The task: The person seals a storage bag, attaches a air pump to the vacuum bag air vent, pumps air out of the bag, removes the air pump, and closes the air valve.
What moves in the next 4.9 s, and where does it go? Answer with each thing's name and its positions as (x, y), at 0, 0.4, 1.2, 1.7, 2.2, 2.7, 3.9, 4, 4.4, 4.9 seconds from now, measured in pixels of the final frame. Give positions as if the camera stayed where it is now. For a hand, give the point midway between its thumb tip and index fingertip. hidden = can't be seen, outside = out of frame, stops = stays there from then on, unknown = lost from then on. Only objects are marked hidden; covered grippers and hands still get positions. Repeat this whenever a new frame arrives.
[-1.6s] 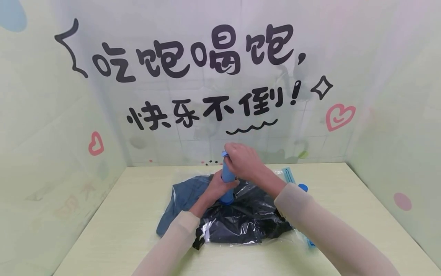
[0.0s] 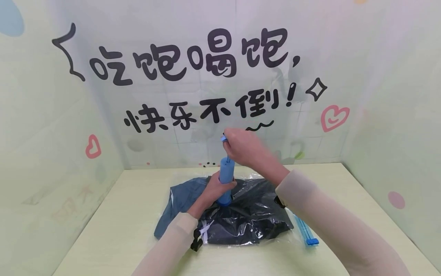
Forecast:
right hand: (222, 142) (221, 155) (222, 142) (225, 117) (222, 148) (222, 159) (222, 136) (221, 144) (221, 156) (220, 156)

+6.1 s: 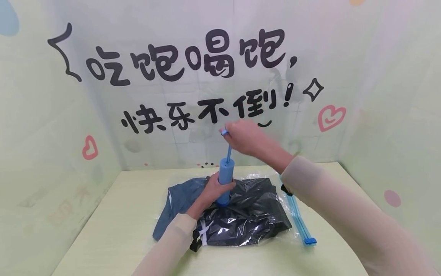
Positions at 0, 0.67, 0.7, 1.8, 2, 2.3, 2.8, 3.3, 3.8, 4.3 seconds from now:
right hand: (221, 135) (218, 157) (218, 157) (225, 111) (225, 111) (218, 135) (216, 157) (216, 149) (220, 119) (217, 138)

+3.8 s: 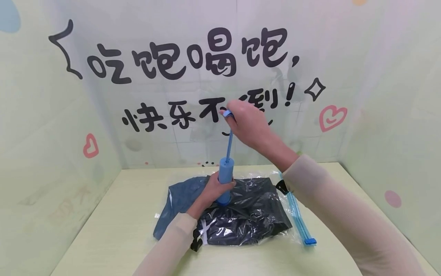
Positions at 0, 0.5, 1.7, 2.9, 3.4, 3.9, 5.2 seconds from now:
right hand: (222, 118) (218, 137) (218, 143) (216, 151) (216, 157) (219, 134) (216, 158)

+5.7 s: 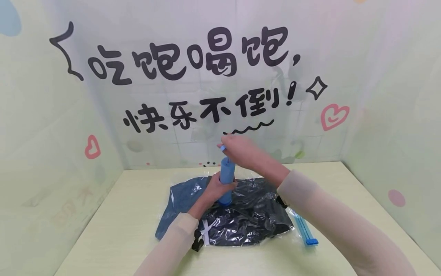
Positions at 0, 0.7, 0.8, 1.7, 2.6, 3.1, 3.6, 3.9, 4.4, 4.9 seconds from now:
right hand: (217, 149) (221, 127) (220, 131) (219, 157) (222, 118) (221, 134) (220, 156) (220, 158) (219, 143) (219, 113)

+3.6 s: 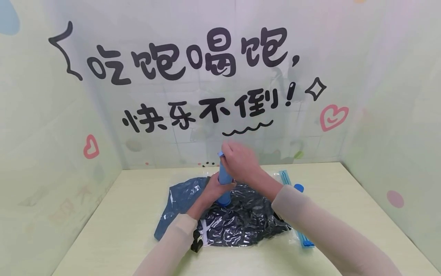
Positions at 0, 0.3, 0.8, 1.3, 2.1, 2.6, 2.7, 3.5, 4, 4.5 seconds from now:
right hand: (219, 156) (219, 158) (218, 144) (218, 114) (219, 142) (218, 157) (218, 157) (217, 139) (219, 117) (222, 115)

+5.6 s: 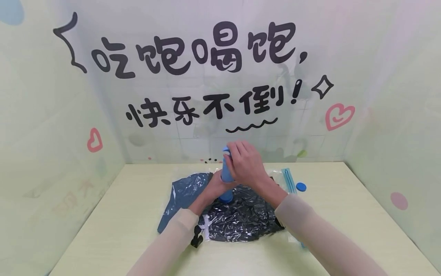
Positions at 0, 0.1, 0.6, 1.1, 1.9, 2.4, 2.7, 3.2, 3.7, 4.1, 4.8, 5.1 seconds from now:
left hand: (233, 175) (233, 174) (231, 173) (229, 176) (206, 202) stops
right hand: (220, 151) (220, 152) (218, 152) (215, 159) (216, 160) (216, 160) (216, 160) (214, 162) (214, 166) (214, 167) (219, 163) (219, 163)

